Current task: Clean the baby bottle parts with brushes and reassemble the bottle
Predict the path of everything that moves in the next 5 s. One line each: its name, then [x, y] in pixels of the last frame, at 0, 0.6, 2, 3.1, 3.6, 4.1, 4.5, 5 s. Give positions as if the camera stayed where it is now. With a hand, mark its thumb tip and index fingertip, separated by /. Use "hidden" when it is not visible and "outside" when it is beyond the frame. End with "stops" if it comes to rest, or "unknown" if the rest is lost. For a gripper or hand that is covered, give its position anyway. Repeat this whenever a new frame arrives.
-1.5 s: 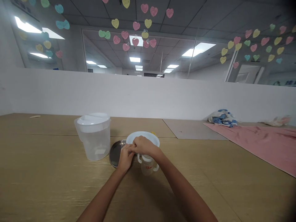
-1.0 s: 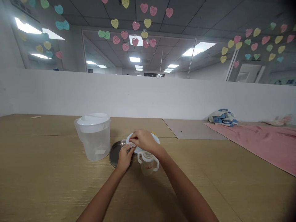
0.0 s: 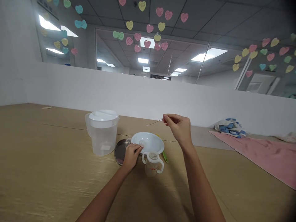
white screw collar ring: hidden hidden [130, 147] [145, 142] [140, 144] [140, 147] [141, 144] [164, 129]
clear bottle nipple with straw: hidden hidden [152, 130] [148, 141] [142, 144] [141, 147] [142, 145] [161, 129]
thin wire straw brush: [155, 122] [149, 145] [143, 147] hidden hidden hidden hidden hidden
left hand: [143, 147]/[144, 151] [143, 147]/[145, 149] [125, 146]/[127, 142] [140, 147]/[140, 142] [134, 145]/[138, 145] [135, 146]/[138, 147] [135, 145]/[138, 145] [151, 160]/[151, 145]
right hand: [164, 116]/[162, 118] [155, 143]/[154, 137] [147, 128]/[148, 131] [143, 151]/[139, 139] [139, 149]/[140, 143] [140, 149]/[140, 146] [142, 148]/[141, 142] [159, 131]/[157, 128]

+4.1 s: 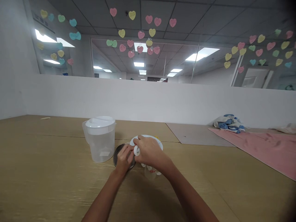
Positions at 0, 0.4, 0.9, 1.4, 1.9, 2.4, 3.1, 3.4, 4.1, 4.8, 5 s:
clear baby bottle with white handles: [151, 171] [151, 171] [152, 167] [147, 166] stops
white screw collar ring: [137, 150] [137, 148] [158, 131] [149, 140] [146, 156] [147, 156] [145, 157] [145, 157] [144, 158] [146, 156] [146, 156]
clear bottle nipple with straw: [138, 150] [139, 148] [155, 131] [150, 134] [147, 150] hidden hidden hidden hidden [146, 152] [146, 152]
left hand: [133, 150]/[136, 150] [132, 149]/[136, 148] [150, 163]/[149, 147] [151, 162]/[145, 148] [150, 163]/[144, 147] [150, 162]/[143, 146] [149, 162]/[142, 148] [150, 163]/[142, 147] [151, 163]/[144, 147] [130, 152]/[130, 145] [129, 153]/[128, 150]
right hand: [138, 152]/[137, 150] [140, 151]/[138, 145] [154, 133]/[152, 130] [150, 139]/[149, 136] [150, 157]/[145, 152] [142, 149]/[147, 152] [142, 149]/[146, 153] [146, 156]/[148, 157] [140, 153]/[144, 149] [139, 139]/[145, 144] [139, 138]/[146, 146]

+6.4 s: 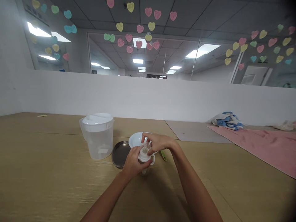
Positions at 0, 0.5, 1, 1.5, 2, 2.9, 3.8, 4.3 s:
white screw collar ring: [145, 155] [144, 156] [144, 157] [145, 155] [145, 153] [146, 153] [146, 152] [148, 132]
clear bottle nipple with straw: [145, 150] [145, 150] [145, 150] [146, 150] [146, 148] [146, 149] [146, 149] [150, 129]
clear dome bottle cap: [146, 147] [145, 149] [147, 148] [147, 145] [149, 137] [148, 139] hidden hidden
left hand: [150, 160]/[146, 147] [151, 160]/[144, 153] [149, 161]/[144, 144] [151, 161]/[146, 148] [151, 161]/[146, 147] [151, 161]/[147, 147] [150, 162]/[145, 146] [142, 152]/[137, 138]
right hand: [149, 156]/[143, 143] [148, 159]/[141, 144] [148, 159]/[141, 146] [147, 156]/[142, 144] [148, 142]/[149, 133] [147, 139]/[143, 139] [144, 148]/[146, 147] [152, 126]/[149, 123]

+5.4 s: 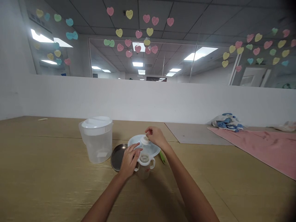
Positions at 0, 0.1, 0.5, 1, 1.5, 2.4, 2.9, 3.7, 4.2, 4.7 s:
white screw collar ring: [145, 141] [144, 142] [150, 143] [145, 148] [140, 144] [134, 147] [134, 145] [131, 147] hidden hidden
clear bottle nipple with straw: [146, 137] [146, 138] [151, 139] [146, 144] [141, 140] [136, 144] [142, 142] [142, 148] hidden hidden
left hand: [139, 151]/[144, 150] [139, 151]/[144, 150] [139, 150]/[143, 153] [139, 151]/[144, 152] [139, 149]/[137, 141] [136, 150]/[134, 141] [135, 148]/[133, 140] [132, 147]/[131, 143] [74, 134]/[74, 131] [95, 119]/[93, 125]
right hand: [149, 135]/[145, 133] [148, 137]/[145, 134] [155, 137]/[151, 134] [148, 142]/[145, 140] [138, 139]/[140, 138] [137, 143]/[134, 145] [139, 137]/[138, 139] [145, 149]/[147, 147] [171, 149]/[171, 148] [171, 152]/[169, 150]

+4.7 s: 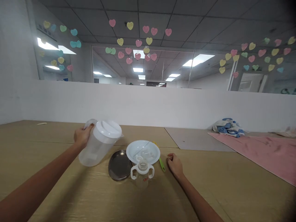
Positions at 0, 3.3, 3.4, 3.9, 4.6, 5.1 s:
clear bottle nipple with straw: hidden hidden hidden hidden [138, 148] [137, 139]
translucent pitcher with white lid: [100, 143] [94, 149] stops
yellow sponge brush with green handle: [160, 160] [160, 160] [161, 160] [162, 159] [165, 149] [168, 140]
right hand: [170, 159]/[168, 156] [163, 156]/[163, 162] [160, 158]/[162, 162] [161, 162]/[161, 160] unknown

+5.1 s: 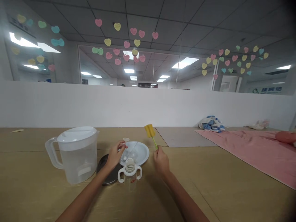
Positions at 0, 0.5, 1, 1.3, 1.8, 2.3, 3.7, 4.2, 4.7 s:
clear bottle nipple with straw: [126, 141] [124, 146] [122, 146] [121, 146] [121, 146] [121, 146] [110, 155] hidden hidden
yellow sponge brush with green handle: [154, 139] [142, 147] [137, 158] [144, 144] [136, 153] [137, 156] [145, 152] [139, 157] [138, 154]
left hand: [125, 145]/[126, 144] [125, 150]/[127, 149] [122, 150]/[122, 149] [122, 150]/[123, 150] [123, 152]/[124, 152] [121, 150]/[121, 149] [113, 155]/[113, 155] [120, 155]/[121, 154] [121, 156]/[122, 151]
right hand: [157, 152]/[155, 150] [150, 156]/[146, 151] [146, 161]/[146, 163] [150, 153]/[147, 153] [145, 156]/[145, 155] [145, 157]/[144, 158] [150, 154]/[150, 155] [147, 158]/[145, 159] [148, 156]/[144, 155]

